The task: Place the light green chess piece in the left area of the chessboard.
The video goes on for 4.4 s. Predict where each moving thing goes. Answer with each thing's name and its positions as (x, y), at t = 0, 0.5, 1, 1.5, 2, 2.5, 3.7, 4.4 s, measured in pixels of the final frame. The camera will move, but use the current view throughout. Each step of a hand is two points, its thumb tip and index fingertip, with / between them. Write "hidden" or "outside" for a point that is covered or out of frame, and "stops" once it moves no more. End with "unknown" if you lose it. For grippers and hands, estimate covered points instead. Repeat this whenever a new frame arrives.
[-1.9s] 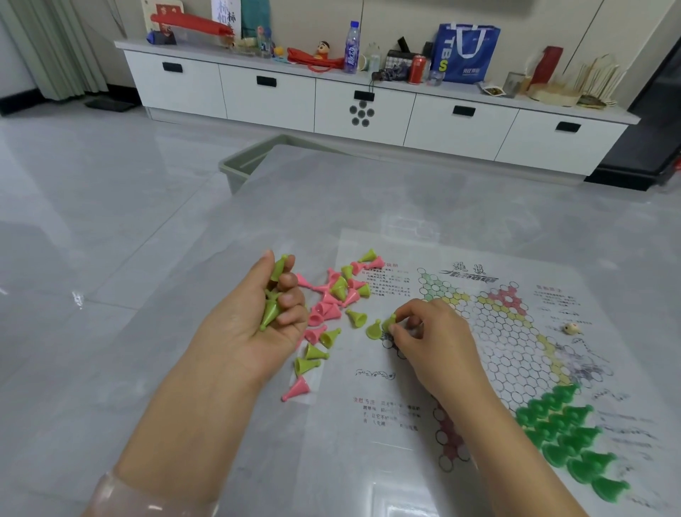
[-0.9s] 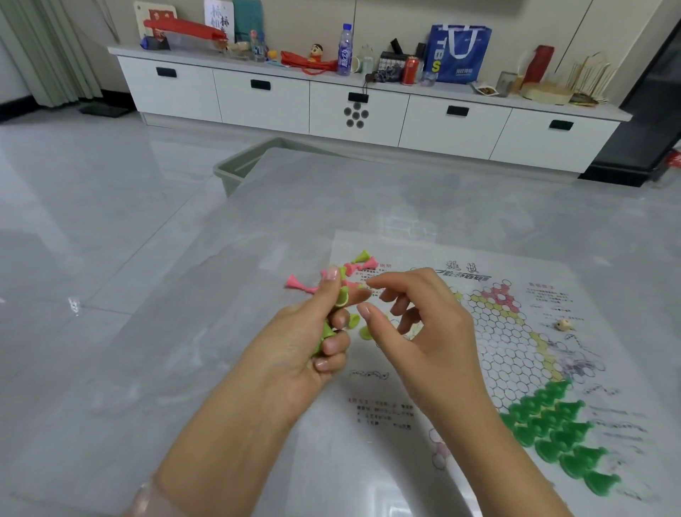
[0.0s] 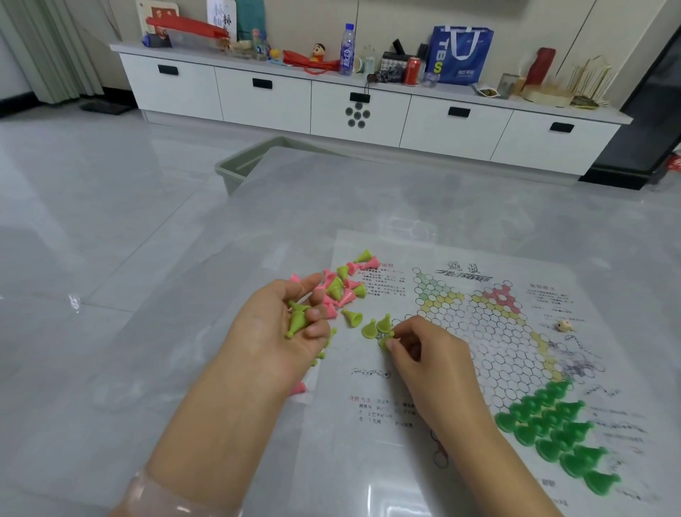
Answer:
light green cone piece: hidden hidden hidden hidden hidden (419, 268) (402, 319) (399, 319)
handful of light green cone pieces: (297, 318) (289, 313) (247, 309) (254, 308) (276, 317) (333, 321) (333, 318) (327, 314)
small bunch of light green cone pieces: (322, 348) (322, 348) (299, 358) (310, 353) (343, 321) hidden hidden hidden
left hand: (313, 294)/(330, 283) (303, 292)/(318, 277) (257, 287)/(262, 266) (263, 286)/(272, 267) (291, 289)/(302, 275) (360, 289)/(372, 289) (367, 302)/(358, 332) (358, 305)/(358, 316)
right hand: (388, 334)/(386, 335) (388, 337)/(386, 331) (295, 360)/(293, 329) (300, 346)/(307, 332) (326, 322)/(329, 314) (406, 274)/(404, 261) (405, 310)/(400, 307) (402, 313)/(397, 307)

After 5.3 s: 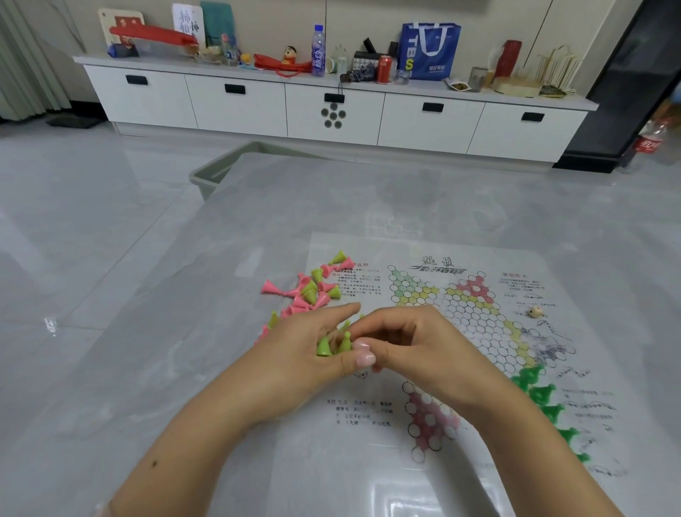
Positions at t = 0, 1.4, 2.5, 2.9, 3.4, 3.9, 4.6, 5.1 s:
light green cone piece: (346, 342) (376, 333) stops
light green cone piece: hidden (301, 303) (362, 321) (390, 305) (377, 348) stops
light green cone piece: hidden hidden hidden hidden hidden hidden (361, 340) (402, 305)
handful of light green cone pieces: (326, 345) (290, 313) hidden hidden (319, 317) (327, 313) (309, 325) (297, 334)
left hand: (377, 345)/(368, 281) (323, 288)/(337, 304) (361, 302)/(364, 267) (351, 300)/(350, 308) (317, 329)/(334, 316) (334, 313)/(341, 309) (373, 313)/(351, 301) (307, 326)/(326, 305)
right hand: (350, 345)/(335, 344) (377, 328)/(375, 328) (357, 325)/(342, 320) (389, 307)/(386, 303) (381, 340)/(379, 338) (372, 340)/(372, 337) (361, 332)/(347, 327) (405, 302)/(401, 300)

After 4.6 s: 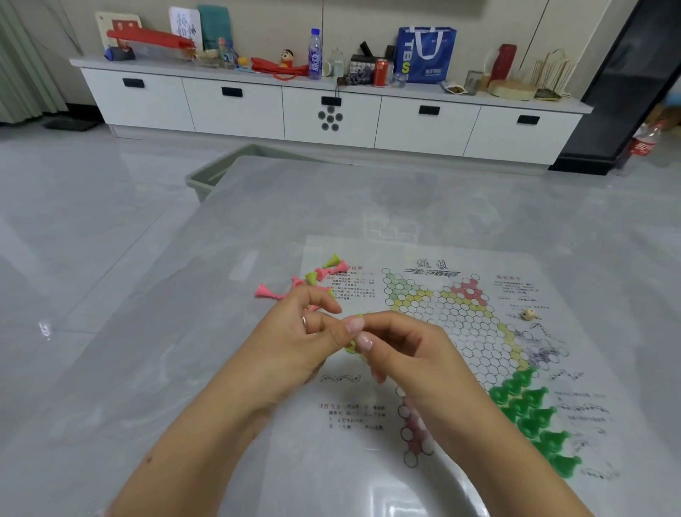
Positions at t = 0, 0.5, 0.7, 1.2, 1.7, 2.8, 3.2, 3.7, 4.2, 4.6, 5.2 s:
light green cone piece: (352, 344) (396, 309) (383, 314) (380, 315) hidden (381, 316) stops
light green cone piece: hidden hidden hidden (304, 317) (326, 323) (421, 312) (407, 328) (414, 323) (422, 318) (408, 319) (384, 330)
handful of light green cone pieces: (302, 329) (289, 338) (301, 321) hidden hidden hidden hidden hidden (269, 260) (251, 322) (264, 313)
left hand: (364, 318)/(344, 306) (299, 330)/(318, 309) (292, 334)/(317, 309) (312, 320)/(329, 309) (335, 297)/(355, 279) (300, 291)/(303, 286) (272, 280)/(294, 281) (263, 277)/(291, 282) (267, 263)/(288, 264) (261, 297)/(272, 290) (275, 305)/(292, 280)
right hand: (353, 336)/(338, 331) (399, 306)/(395, 303) (388, 309)/(384, 303) (383, 310)/(381, 306) (320, 331)/(310, 320) (423, 304)/(418, 288) (423, 324)/(414, 307) (416, 322)/(406, 313) (418, 303)/(410, 301) (413, 306)/(409, 307) (390, 318)/(388, 318)

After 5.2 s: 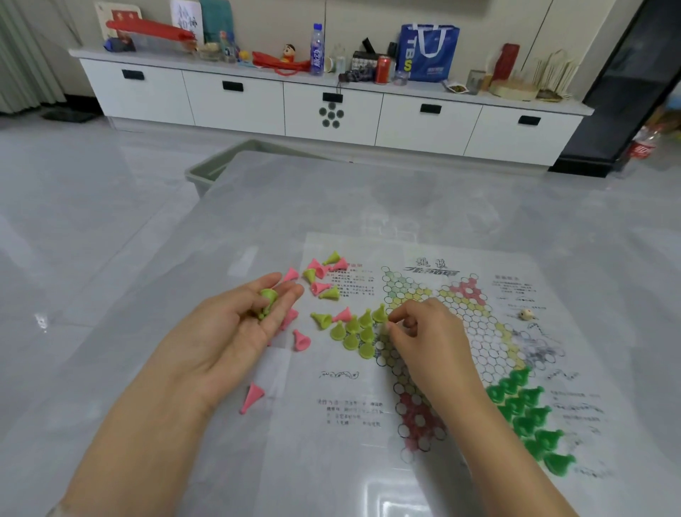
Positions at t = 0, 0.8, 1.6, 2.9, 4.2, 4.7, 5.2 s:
light green cone piece: (268, 295) (277, 297) (352, 315) (388, 344) hidden (382, 342) (382, 342)
light green cone piece: hidden hidden hidden (240, 295) (385, 329) (423, 325) (415, 327)
handful of light green cone pieces: (264, 308) (269, 312) hidden (213, 296) hidden hidden hidden
left hand: (275, 300)/(292, 276) (281, 293)/(295, 277) (350, 311)/(369, 327) (234, 279)/(240, 297) (343, 287)/(350, 302) (302, 291)/(336, 278) (303, 292)/(306, 290)
right hand: (389, 316)/(387, 316) (386, 322)/(383, 320) (347, 322)/(341, 312) (393, 333)/(389, 332) (378, 333)/(373, 323) (413, 324)/(412, 321) (409, 327)/(405, 320)

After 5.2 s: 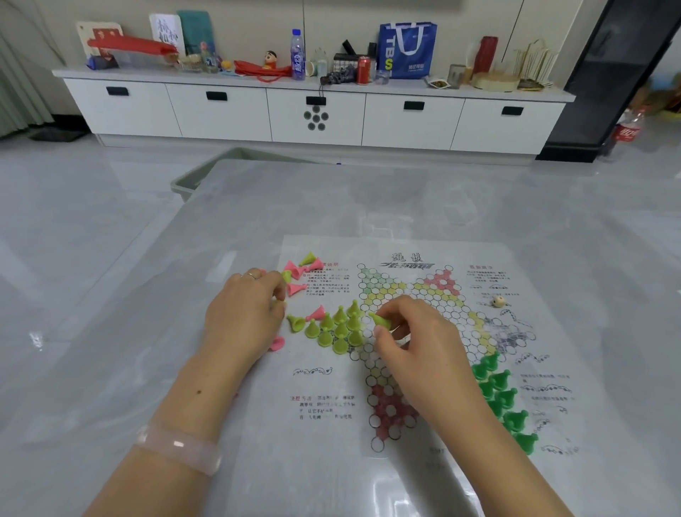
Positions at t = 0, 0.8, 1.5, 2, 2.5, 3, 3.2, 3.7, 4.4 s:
light green cone piece: (381, 321) (358, 352) stops
light green cone piece: (296, 323) (296, 323) (299, 321) (327, 289) (353, 307) (397, 283) (373, 299) (366, 305) (364, 305)
handful of light green cone pieces: hidden (267, 315) (276, 302) (284, 291) (284, 296) (284, 300) (263, 300) (249, 301) (235, 297)
left hand: (277, 294)/(281, 292) (282, 302)/(265, 301) (302, 306)/(306, 294) (321, 274)/(326, 288) (346, 300)/(354, 318) (284, 292)/(301, 280) (270, 283)/(284, 280) (260, 278)/(271, 282) (241, 275)/(256, 266)
right hand: (375, 321)/(372, 314) (362, 342)/(357, 339) (357, 343)/(355, 333) (357, 316)/(344, 293) (357, 305)/(345, 294) (402, 274)/(397, 271) (380, 292)/(376, 291) (367, 297)/(366, 296) (408, 272)/(390, 262)

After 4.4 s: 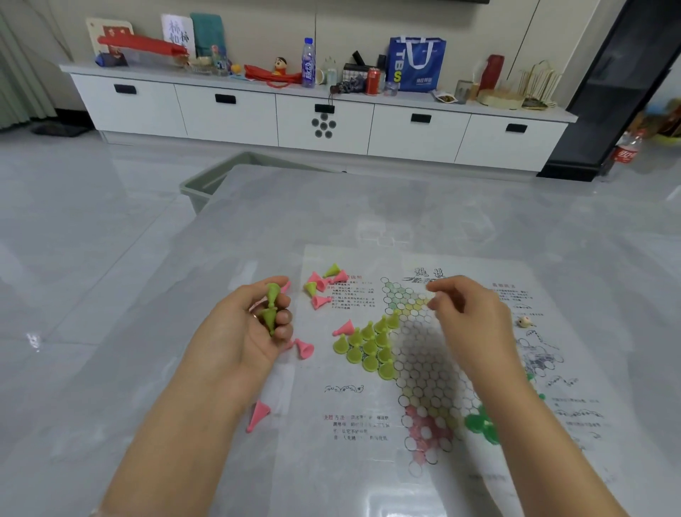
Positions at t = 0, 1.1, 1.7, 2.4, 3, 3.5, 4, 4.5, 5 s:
light green cone piece: (332, 271) (319, 272) (288, 240) (446, 303) (402, 329) (395, 331) stops
light green cone piece: hidden hidden hidden (294, 305) (300, 294) (299, 293) (314, 294) (380, 342) (433, 330)
handful of light green cone pieces: (270, 309) (235, 306) (242, 303) (292, 332) (286, 324) (285, 325) (293, 330) (310, 342) (327, 354)
left hand: (276, 287)/(292, 279) (242, 283)/(258, 267) (248, 280)/(268, 265) (308, 288)/(324, 286) (301, 273)/(313, 277) (302, 272)/(314, 278) (317, 271)/(326, 294) (398, 309)/(385, 330) (340, 334)/(352, 319)
right hand: (441, 289)/(423, 279) (323, 274)/(314, 268) (287, 242)/(276, 236) (436, 300)/(441, 299) (403, 323)/(398, 323) (396, 322)/(392, 322) (414, 318)/(407, 313) (380, 335)/(371, 338) (432, 322)/(431, 322)

